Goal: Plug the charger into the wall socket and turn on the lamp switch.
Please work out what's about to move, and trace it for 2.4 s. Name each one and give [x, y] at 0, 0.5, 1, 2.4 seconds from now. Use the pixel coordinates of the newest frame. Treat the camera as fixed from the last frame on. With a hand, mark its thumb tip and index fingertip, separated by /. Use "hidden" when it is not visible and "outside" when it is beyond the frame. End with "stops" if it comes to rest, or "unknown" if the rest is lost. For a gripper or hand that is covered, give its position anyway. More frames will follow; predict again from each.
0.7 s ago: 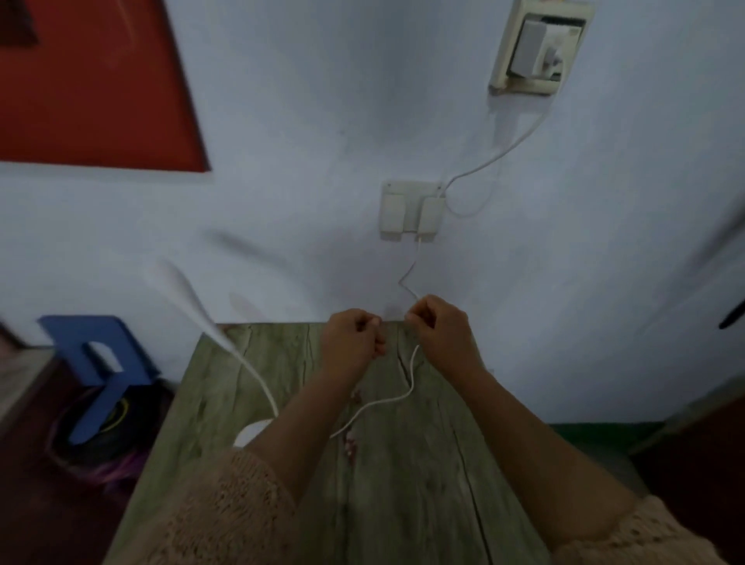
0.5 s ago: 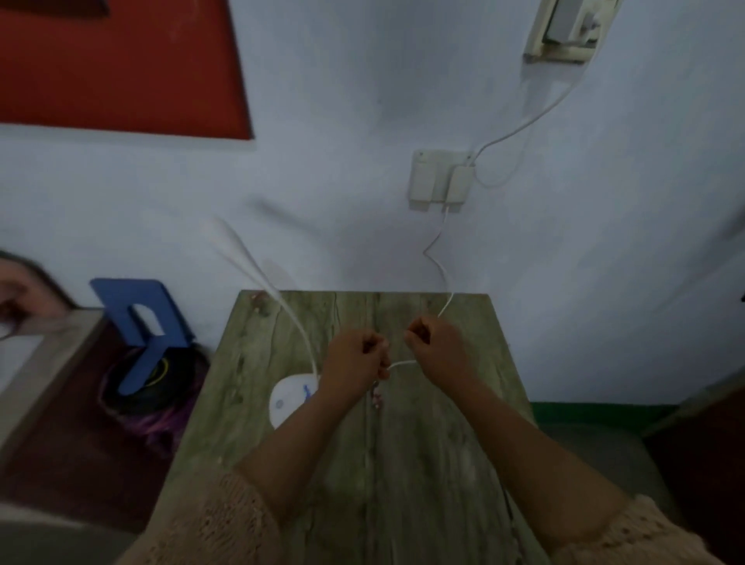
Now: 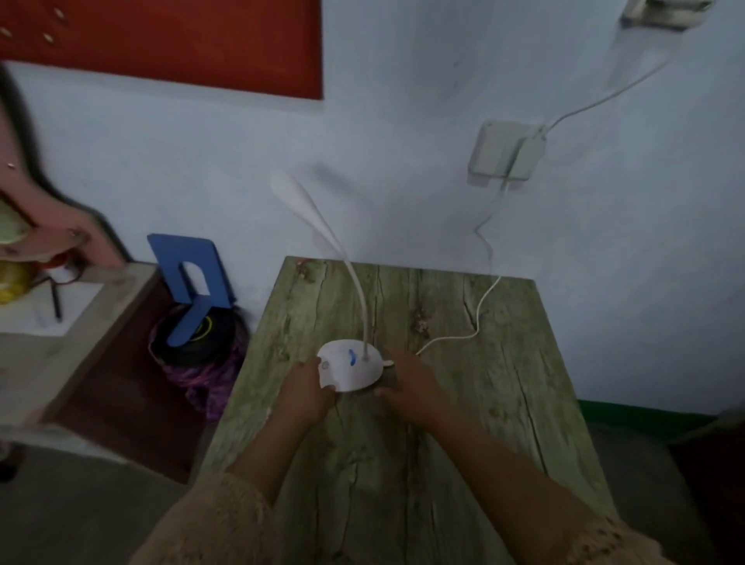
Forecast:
left hand: [335, 384]/[324, 371] [339, 379]/[325, 355] stops
right hand: [372, 387]/[378, 357] [361, 377]/[371, 343] [361, 381]/[368, 346] [360, 375]/[369, 345]

